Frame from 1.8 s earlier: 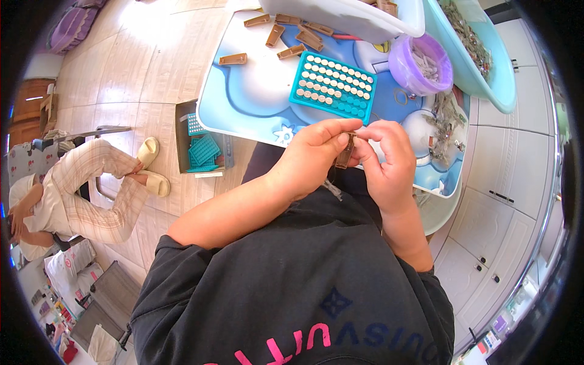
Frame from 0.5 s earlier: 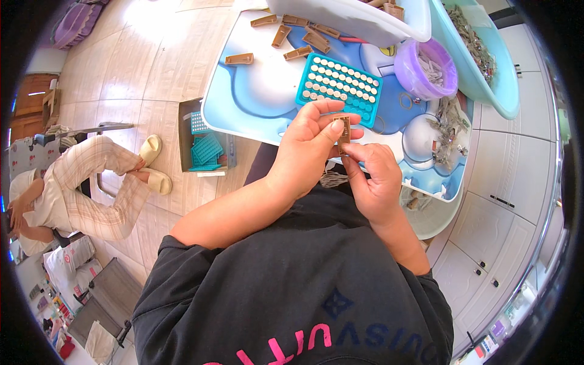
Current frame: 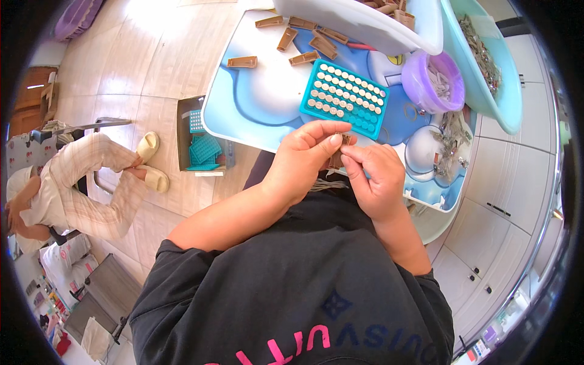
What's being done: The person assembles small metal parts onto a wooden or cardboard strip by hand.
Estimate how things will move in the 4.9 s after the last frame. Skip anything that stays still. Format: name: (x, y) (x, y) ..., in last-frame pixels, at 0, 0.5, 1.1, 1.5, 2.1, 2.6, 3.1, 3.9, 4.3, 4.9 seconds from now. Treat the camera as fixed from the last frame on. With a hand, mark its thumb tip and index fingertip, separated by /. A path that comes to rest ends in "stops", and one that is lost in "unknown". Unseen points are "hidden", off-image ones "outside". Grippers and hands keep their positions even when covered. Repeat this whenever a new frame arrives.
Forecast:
brown cork-shaped casing with LED wire: (342, 150) (329, 144) (330, 138) (329, 139) (330, 138) (330, 137) (329, 138) (322, 138) (322, 147) (326, 146)
brown cork-shaped cover half: (242, 62) (242, 62) (242, 62) (242, 62) (242, 62) (242, 62) (242, 62) (242, 62) (241, 61) (329, 112)
silver button battery: hidden hidden (347, 121) (333, 131) hidden hidden hidden hidden hidden hidden
silver button battery: hidden hidden hidden hidden (335, 112) (335, 109) (334, 127) hidden hidden hidden
left hand: (337, 135)/(346, 127) (328, 136)/(335, 125) (326, 128)/(331, 120) (326, 130)/(330, 122) (325, 129)/(330, 121) (324, 128)/(329, 120) (323, 129)/(329, 121) (322, 127)/(327, 123) (323, 124)/(328, 125) (327, 121)/(335, 122)
right hand: (346, 159)/(351, 151) (357, 120)/(358, 116) (352, 125)/(359, 121) (340, 136)/(345, 130) (343, 130)/(349, 126) (343, 116)/(346, 108) (340, 130)/(347, 126) (336, 127)/(341, 123) (260, 67)/(250, 51) (329, 120)/(331, 99)

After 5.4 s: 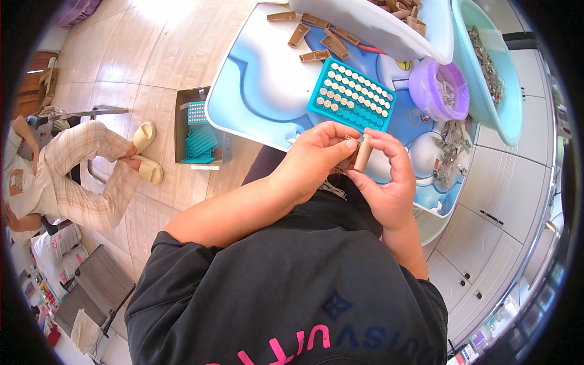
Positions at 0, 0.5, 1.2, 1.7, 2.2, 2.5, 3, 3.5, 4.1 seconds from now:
brown cork-shaped casing with LED wire: (347, 159) (348, 155) (354, 148) (369, 152) (367, 149) (365, 158) (367, 161) (364, 165) (360, 170)
brown cork-shaped cover half: (363, 153) (352, 154) (358, 145) (372, 155) (367, 148) (364, 158) (367, 161) (366, 164) (363, 170)
left hand: (351, 138)/(357, 135) (345, 126)/(361, 134) (358, 155)/(352, 117) (360, 166)/(361, 139) (360, 148)/(360, 154) (358, 143)/(366, 154) (361, 153)/(369, 150) (364, 172)/(366, 147) (359, 178)/(365, 156)
right hand: (352, 171)/(371, 141) (344, 174)/(364, 139) (351, 170)/(370, 132) (381, 161)/(380, 141) (380, 141)/(375, 136) (370, 151)/(373, 131) (356, 181)/(376, 142) (356, 188)/(374, 144) (354, 188)/(372, 153)

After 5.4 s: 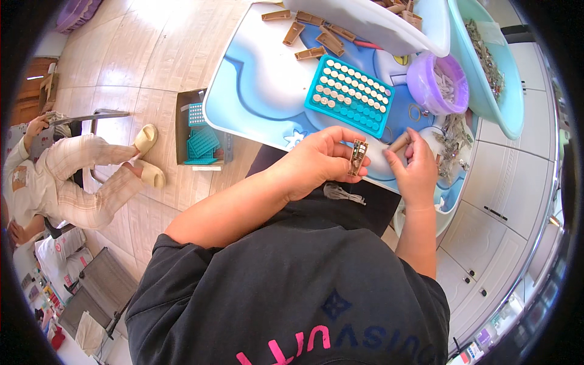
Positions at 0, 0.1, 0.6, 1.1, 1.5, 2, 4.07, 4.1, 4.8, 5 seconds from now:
brown cork-shaped casing with LED wire: (357, 158) (355, 156) (358, 153) (358, 151) (354, 152) (350, 155) (344, 150) (344, 150) (348, 157) (347, 156)
silver button battery: hidden hidden hidden hidden (371, 156) (386, 151) (350, 151) (350, 151) hidden hidden
left hand: (358, 162)/(362, 141) (354, 162)/(361, 140) (356, 163)/(362, 138) (355, 162)/(360, 136) (354, 161)/(358, 136) (349, 158)/(357, 139) (345, 152)/(357, 150) (345, 152)/(357, 150) (345, 141)/(354, 147) (339, 134)/(350, 141)
right hand: (387, 152)/(410, 133) (389, 152)/(409, 134) (355, 166)/(372, 160) (362, 165)/(370, 160) (376, 160)/(384, 160) (385, 159)/(391, 153) (354, 157)/(359, 153) (354, 157)/(359, 153) (358, 159)/(361, 154) (408, 144)/(417, 138)

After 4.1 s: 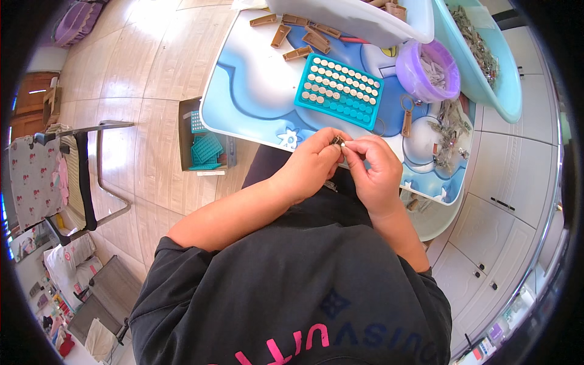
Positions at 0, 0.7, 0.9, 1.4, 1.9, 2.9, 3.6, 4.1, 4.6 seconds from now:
brown cork-shaped casing with LED wire: (338, 144) (342, 150) (340, 150) (336, 148) (336, 149) (340, 149) (366, 147) (362, 147) (342, 150)
brown cork-shaped cover half: (407, 123) (407, 123) (407, 123) (405, 140) (392, 146) (341, 147) (366, 148) (361, 143) (343, 147)
left hand: (339, 147)/(351, 144) (337, 136)/(348, 141) (331, 129)/(343, 135) (339, 126)/(349, 131) (338, 127)/(350, 131) (334, 121)/(358, 132) (356, 161)/(357, 143) (354, 145)/(355, 151) (337, 130)/(359, 138)
right hand: (347, 150)/(352, 146) (351, 152)/(353, 146) (402, 135)/(411, 128) (417, 136)/(415, 133) (396, 147)/(406, 128) (339, 169)/(353, 122) (378, 153)/(377, 138) (372, 142)/(366, 135) (442, 72)/(441, 69)

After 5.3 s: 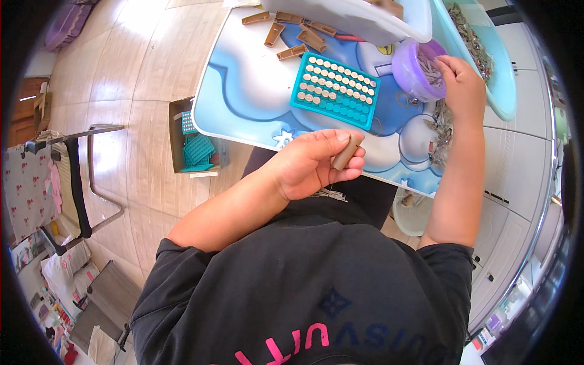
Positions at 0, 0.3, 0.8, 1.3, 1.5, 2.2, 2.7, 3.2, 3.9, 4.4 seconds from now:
brown cork-shaped casing with LED wire: (346, 151) (348, 154) (348, 153) (349, 153) (352, 157) (354, 163) (352, 162) (428, 198) (449, 220) hidden
brown cork-shaped cover half: (348, 151) (350, 154) (350, 153) (351, 153) (353, 157) (356, 163) (354, 162) (430, 197) (449, 219) hidden
small white plastic tab: hidden (442, 65) (411, 99) (363, 147) (365, 150) (367, 157) (366, 154) (445, 197) hidden hidden
brown plastic half shell: (255, 18) (255, 18) (255, 18) (255, 18) (255, 18) (255, 18) (255, 18) (255, 18) (264, 9) hidden
brown plastic half shell: (274, 35) (274, 35) (274, 35) (274, 35) (274, 35) (274, 35) (274, 35) (274, 35) (263, 41) (261, 44)
left hand: (344, 134)/(360, 138) (345, 136)/(363, 140) (344, 135)/(360, 139) (347, 135)/(363, 140) (351, 140)/(361, 141) (354, 144)/(365, 149) (351, 142)/(361, 147) (356, 107)/(358, 110) (259, 27)/(268, 23) (264, 10)/(264, 9)
right hand: (441, 64)/(441, 61) (445, 66)/(444, 61) (411, 113)/(412, 103) (372, 155)/(377, 149) (371, 157)/(375, 150) (372, 160)/(377, 156) (367, 159)/(375, 155) (449, 203)/(435, 180) (456, 221)/(452, 221) (468, 196)/(469, 193)

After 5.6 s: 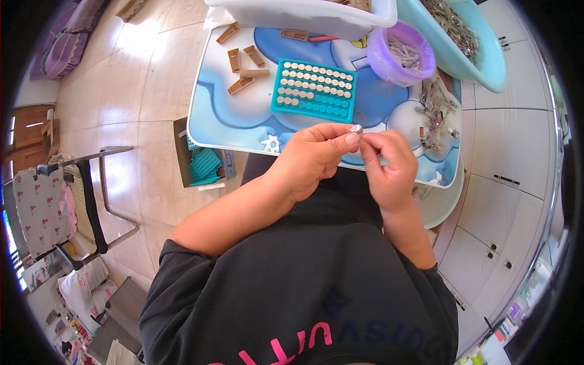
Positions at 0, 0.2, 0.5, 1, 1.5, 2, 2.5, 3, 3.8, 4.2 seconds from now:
LED wire bundle with circuit board: (357, 131) (363, 157) (369, 151) (325, 176) (330, 173) (325, 187) (341, 174) (326, 182) (314, 216) (316, 195)
brown plastic half shell: hidden hidden (312, 141) hidden hidden hidden hidden hidden (309, 124) (323, 152)
left hand: (348, 133)/(355, 133) (331, 121)/(343, 123) (318, 113)/(338, 117) (310, 105)/(329, 120) (327, 129)/(336, 145) (338, 144)/(340, 162) (341, 156)/(338, 160) (316, 131)/(326, 116) (313, 122)/(315, 107) (322, 131)/(333, 128)
right hand: (368, 141)/(371, 135) (353, 157)/(358, 138) (362, 156)/(371, 138) (348, 181)/(349, 175) (348, 150)/(350, 143) (351, 153)/(351, 145) (363, 141)/(368, 136) (354, 144)/(359, 140) (327, 166)/(325, 159) (333, 146)/(336, 142)

